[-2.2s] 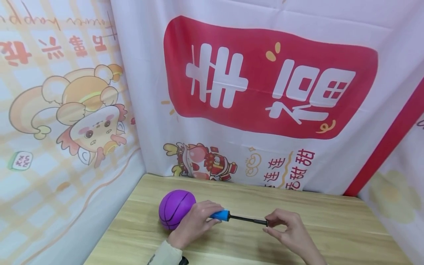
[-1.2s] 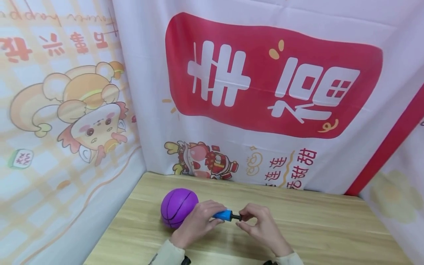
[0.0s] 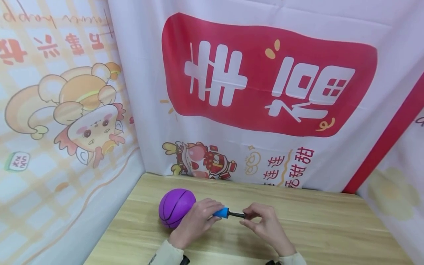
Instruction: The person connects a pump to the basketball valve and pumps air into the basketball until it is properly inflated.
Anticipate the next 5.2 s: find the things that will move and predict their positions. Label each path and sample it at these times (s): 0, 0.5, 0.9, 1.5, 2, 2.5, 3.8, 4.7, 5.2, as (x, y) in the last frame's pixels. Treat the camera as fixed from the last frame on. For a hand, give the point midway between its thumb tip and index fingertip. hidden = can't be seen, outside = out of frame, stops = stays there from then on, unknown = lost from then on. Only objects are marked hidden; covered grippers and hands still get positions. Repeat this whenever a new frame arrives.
right hand: (237, 218) (235, 219) (253, 220) (239, 218) (232, 218) (256, 220) (241, 220) (242, 219) (231, 217)

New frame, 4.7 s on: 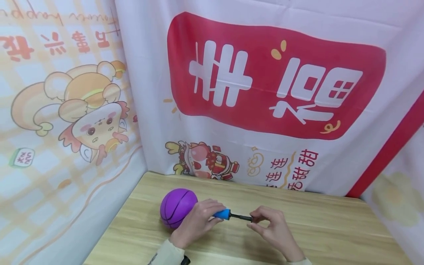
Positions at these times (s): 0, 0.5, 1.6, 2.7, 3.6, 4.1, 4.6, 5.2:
right hand: (244, 220) (233, 219) (251, 222) (256, 223) (233, 220) (244, 222) (258, 220) (231, 217)

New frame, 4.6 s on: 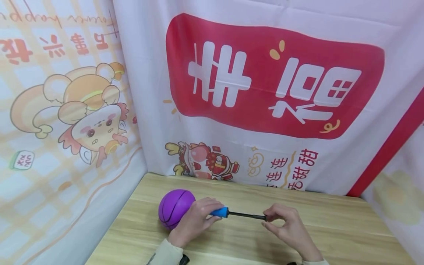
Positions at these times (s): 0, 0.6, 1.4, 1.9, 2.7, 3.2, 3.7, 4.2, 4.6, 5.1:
right hand: (258, 220) (231, 217) (258, 222) (244, 221) (244, 223) (259, 222) (234, 218) (234, 219) (254, 222) (257, 222)

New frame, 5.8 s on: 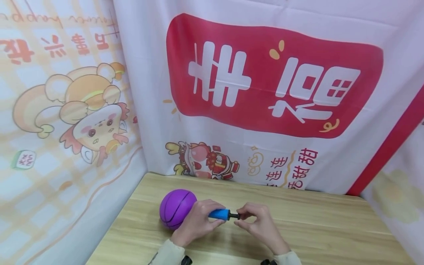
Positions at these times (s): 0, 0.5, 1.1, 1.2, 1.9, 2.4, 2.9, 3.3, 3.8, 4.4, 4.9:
right hand: (231, 218) (255, 222) (243, 218) (236, 218) (246, 220) (255, 220) (230, 217) (234, 219) (258, 221) (238, 217) (232, 220)

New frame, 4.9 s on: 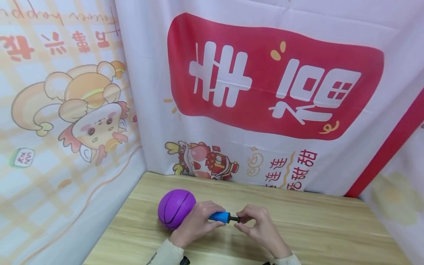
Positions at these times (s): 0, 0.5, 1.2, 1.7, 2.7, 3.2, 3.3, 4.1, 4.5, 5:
right hand: (231, 220) (256, 222) (230, 219) (235, 221) (235, 220) (231, 220) (234, 222) (244, 221) (228, 218) (244, 224)

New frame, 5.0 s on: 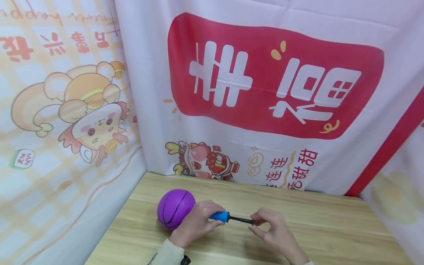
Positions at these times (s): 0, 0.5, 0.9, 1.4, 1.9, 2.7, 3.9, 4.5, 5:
right hand: (245, 224) (254, 223) (233, 219) (237, 221) (258, 222) (230, 220) (242, 223) (232, 221) (231, 221)

